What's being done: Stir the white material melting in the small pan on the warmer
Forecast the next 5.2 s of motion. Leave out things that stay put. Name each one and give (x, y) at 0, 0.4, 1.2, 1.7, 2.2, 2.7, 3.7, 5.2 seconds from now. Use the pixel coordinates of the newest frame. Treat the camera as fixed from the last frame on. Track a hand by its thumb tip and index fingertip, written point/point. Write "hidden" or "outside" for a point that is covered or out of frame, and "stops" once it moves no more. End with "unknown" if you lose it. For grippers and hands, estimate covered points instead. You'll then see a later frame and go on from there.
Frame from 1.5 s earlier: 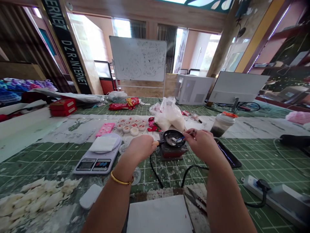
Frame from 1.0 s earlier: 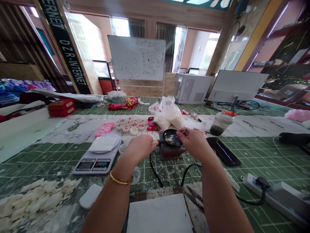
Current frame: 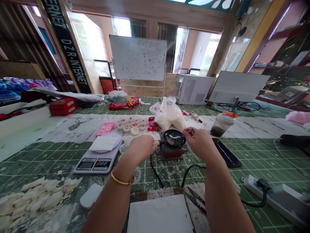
right hand: (186, 132)/(183, 134) (185, 132)/(183, 134) (184, 131)/(181, 134) (185, 131)/(183, 134) (187, 132)/(186, 135) (190, 133)/(189, 138) (184, 134)/(181, 138) (185, 134)/(183, 138)

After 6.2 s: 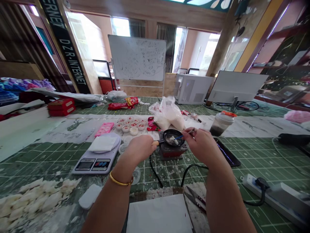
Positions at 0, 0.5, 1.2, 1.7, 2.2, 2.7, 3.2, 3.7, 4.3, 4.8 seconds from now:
right hand: (184, 133)/(183, 138) (183, 133)/(182, 138) (185, 133)/(184, 137) (190, 132)/(189, 137) (187, 132)/(186, 136) (186, 132)/(184, 134) (184, 131)/(181, 133) (189, 131)/(188, 134) (188, 131)/(186, 135) (186, 131)/(184, 135)

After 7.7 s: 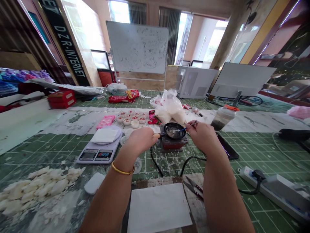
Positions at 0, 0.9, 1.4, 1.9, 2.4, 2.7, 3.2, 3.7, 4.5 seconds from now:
right hand: (189, 124)/(187, 128) (189, 124)/(187, 127) (186, 125)/(184, 128) (185, 125)/(183, 129) (185, 126)/(184, 130) (185, 126)/(184, 130) (183, 126)/(181, 131) (186, 124)/(184, 127) (183, 124)/(180, 127)

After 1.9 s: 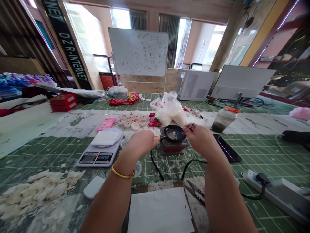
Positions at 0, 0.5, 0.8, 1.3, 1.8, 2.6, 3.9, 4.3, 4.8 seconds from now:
right hand: (186, 128)/(184, 131) (186, 129)/(184, 132) (186, 129)/(184, 132) (184, 128)/(181, 133) (187, 127)/(184, 129) (183, 126)/(181, 129) (181, 127)/(178, 129) (182, 126)/(178, 128) (184, 127)/(181, 130)

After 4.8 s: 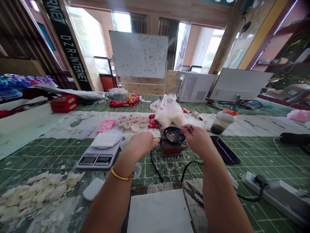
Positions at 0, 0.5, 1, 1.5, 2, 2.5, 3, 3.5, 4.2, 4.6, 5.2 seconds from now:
thin blue metal stirring spoon: (181, 131) (180, 132) (184, 132) (186, 132) (186, 132) (186, 133) (187, 132) (185, 132) (185, 130) (184, 131) (182, 130)
right hand: (183, 129)/(180, 132) (182, 130)/(179, 133) (186, 129)/(184, 133) (189, 129)/(188, 133) (189, 128)/(187, 132) (190, 129)/(189, 134) (190, 128)/(188, 132) (188, 129)/(187, 132) (188, 128)/(186, 131) (187, 128)/(186, 131) (185, 128)/(183, 131)

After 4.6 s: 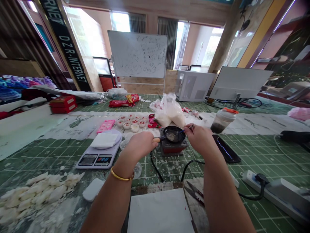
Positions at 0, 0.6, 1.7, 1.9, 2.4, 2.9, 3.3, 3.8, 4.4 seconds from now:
thin blue metal stirring spoon: (184, 130) (182, 129) (180, 129) (176, 130) (177, 129) (187, 129) (196, 129) (207, 127) (198, 130)
left hand: (158, 142)/(151, 147) (159, 142)/(150, 146) (160, 141)/(150, 146) (160, 141)/(150, 147) (159, 141)/(151, 146) (160, 141)/(151, 147) (161, 140)/(151, 148) (167, 143)/(157, 149) (163, 138)/(156, 147)
right hand: (187, 127)/(186, 130) (185, 127)/(183, 130) (181, 128)/(178, 130) (180, 128)/(177, 129) (180, 128)/(177, 129) (188, 126)/(186, 132) (201, 122)/(198, 132) (207, 121)/(202, 128) (203, 124)/(199, 132)

